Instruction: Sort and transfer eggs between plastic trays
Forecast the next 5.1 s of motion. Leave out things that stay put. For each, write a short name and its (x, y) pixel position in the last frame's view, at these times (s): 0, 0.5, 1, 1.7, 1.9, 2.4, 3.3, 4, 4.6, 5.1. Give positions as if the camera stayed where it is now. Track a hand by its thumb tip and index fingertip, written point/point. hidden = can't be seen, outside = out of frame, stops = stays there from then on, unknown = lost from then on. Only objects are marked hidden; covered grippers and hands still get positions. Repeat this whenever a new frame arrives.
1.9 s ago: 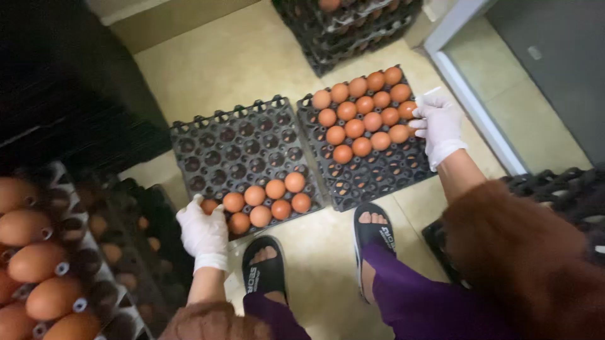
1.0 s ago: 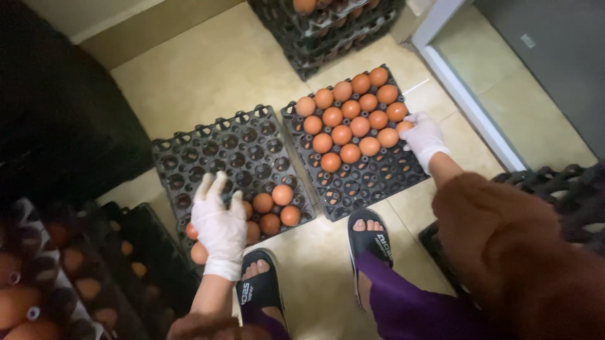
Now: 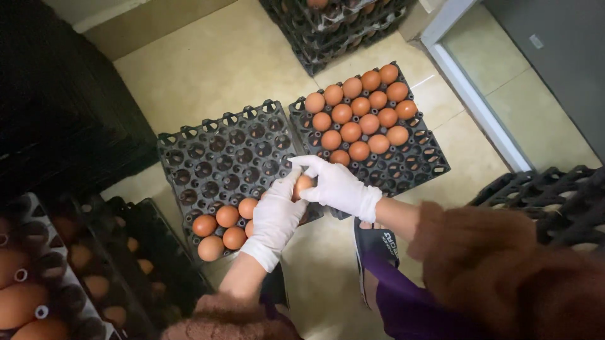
brown egg: (303, 186) (267, 177) stops
brown egg: (398, 135) (398, 135) (398, 135) (397, 135) (402, 130) (335, 168) (287, 170) (285, 171) stops
brown egg: (378, 144) (378, 144) (378, 144) (378, 144) (378, 144) (378, 144) (378, 144) (379, 143) (340, 174) (256, 175)
left hand: (307, 197)/(299, 169) (280, 184)/(262, 161) (274, 188)/(261, 167) (273, 178)/(261, 159) (275, 172)/(266, 153) (341, 196)/(328, 150) (295, 181)/(284, 156) (318, 182)/(313, 156) (346, 189)/(341, 156) (268, 179)/(248, 158)
right hand: (302, 192)/(295, 162) (320, 156)/(316, 127) (392, 110)/(394, 100) (392, 141)/(397, 125) (396, 137)/(406, 118) (329, 183)/(324, 144) (387, 125)/(389, 111) (373, 151)/(380, 133) (330, 177)/(319, 145) (339, 174)/(331, 142)

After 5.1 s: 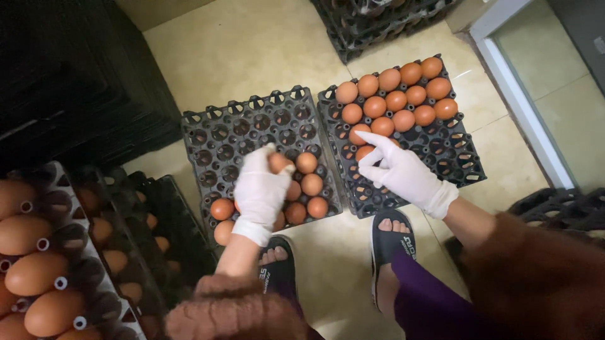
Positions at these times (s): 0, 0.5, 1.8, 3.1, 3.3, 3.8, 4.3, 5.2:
brown egg: (279, 163) (265, 172) stops
brown egg: (388, 148) (388, 148) (388, 149) (273, 159) (239, 165) (240, 175) (241, 177) (239, 180)
brown egg: (365, 155) (365, 155) (365, 155) (365, 155) (365, 155) (365, 155) (365, 155) (349, 166)
left hand: (291, 168)/(272, 145) (276, 178)/(260, 159) (307, 174)/(300, 153) (289, 164)/(269, 133) (253, 168)/(231, 149) (251, 180)/(233, 161) (252, 176)/(235, 156) (343, 189)/(334, 150)
right hand: (366, 170)/(361, 136) (389, 146)/(387, 122) (384, 158)/(392, 141) (338, 175)/(337, 153) (349, 165)/(347, 146) (381, 140)/(380, 127) (369, 159)/(372, 144) (349, 175)/(350, 145)

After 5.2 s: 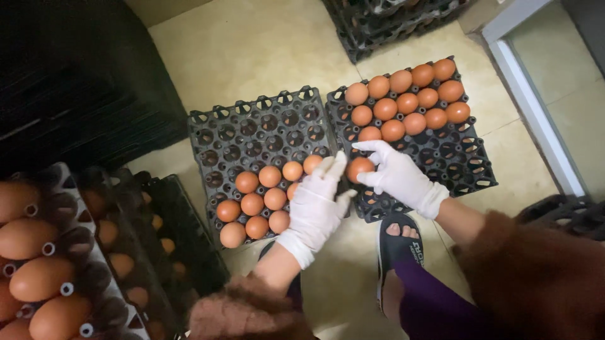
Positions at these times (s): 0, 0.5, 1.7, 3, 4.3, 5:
brown egg: (360, 170) (350, 187) (218, 179) (226, 184) stops
left hand: (353, 193)/(346, 153) (355, 195)/(354, 169) (229, 173)/(205, 164) (234, 181)/(219, 175) (237, 178)/(223, 169) (240, 180)/(232, 172)
right hand: (359, 179)/(361, 148) (347, 199)/(338, 162) (354, 191)/(347, 175) (359, 192)/(351, 177) (363, 199)/(355, 186) (364, 204)/(357, 191)

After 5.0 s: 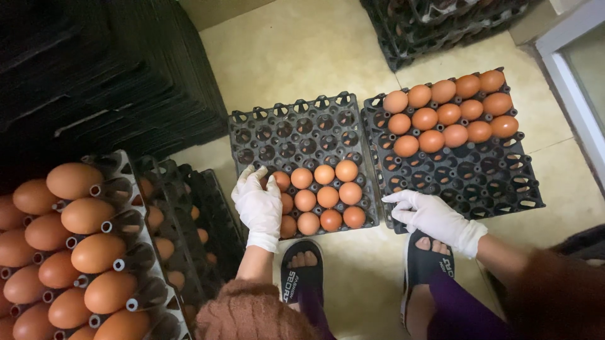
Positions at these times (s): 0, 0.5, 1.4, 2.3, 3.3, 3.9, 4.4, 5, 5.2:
brown egg: (406, 145) (406, 145) (406, 145) (402, 148) (375, 175) (264, 152) (254, 158) (253, 161) (252, 162)
left hand: (272, 180)/(265, 171) (271, 179)/(267, 172) (271, 174)/(263, 162) (283, 172)/(277, 159) (396, 182)/(373, 161) (279, 150)/(260, 135) (269, 160)/(251, 148) (285, 153)/(266, 127) (317, 150)/(304, 124)
right hand: (394, 215)/(387, 201) (391, 230)/(382, 212) (398, 201)/(387, 187) (404, 158)/(404, 141) (376, 194)/(372, 162) (402, 184)/(397, 161) (430, 148)/(433, 128) (428, 155)/(430, 131) (428, 152)/(433, 125)

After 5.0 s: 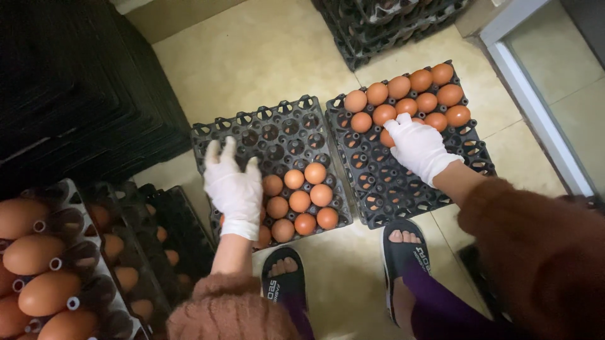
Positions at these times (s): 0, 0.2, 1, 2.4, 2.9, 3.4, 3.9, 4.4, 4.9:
brown egg: (389, 137) (393, 135) (321, 160) hidden (241, 168) stops
pale brown egg: (413, 128) (413, 128) (413, 128) (409, 129) (416, 125) (346, 163) (293, 155) (268, 159) (265, 161)
left hand: (253, 162)/(230, 139) (284, 156)/(268, 132) (346, 166)/(325, 148) (265, 160)/(252, 143) (322, 161)/(319, 146) (364, 170)/(343, 141) (310, 160)/(288, 140) (279, 168)/(262, 146) (282, 167)/(269, 145)
right hand: (393, 150)/(392, 126) (393, 146)/(394, 120) (332, 178)/(318, 144) (412, 143)/(411, 121) (416, 139)/(421, 111) (352, 182)/(341, 149) (354, 165)/(346, 129) (423, 110)/(428, 88) (420, 129)/(431, 107)

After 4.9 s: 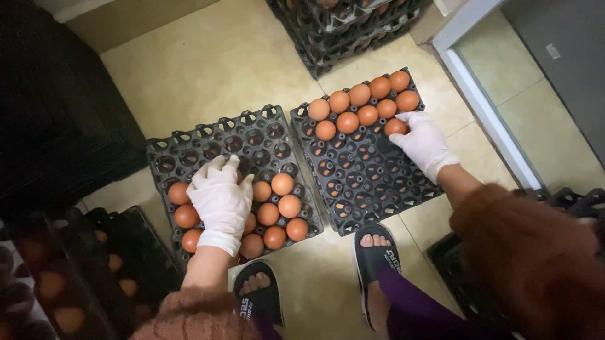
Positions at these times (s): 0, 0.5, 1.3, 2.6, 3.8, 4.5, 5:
brown egg: (396, 127) (393, 127) (394, 121) (258, 162) hidden (254, 170) hidden
brown egg: (415, 121) (415, 121) (415, 121) (415, 121) (420, 119) (331, 174) (286, 163)
left hand: (250, 180)/(234, 158) (297, 185)/(293, 165) (317, 190)/(315, 173) (270, 170)/(255, 143) (291, 175)/(284, 154) (337, 193)/(328, 152) (297, 172)/(284, 144)
right hand: (385, 135)/(394, 114) (386, 128)/(397, 120) (388, 124)/(396, 114) (352, 147)/(348, 120) (407, 126)/(421, 109) (316, 188)/(308, 136) (332, 168)/(325, 131)

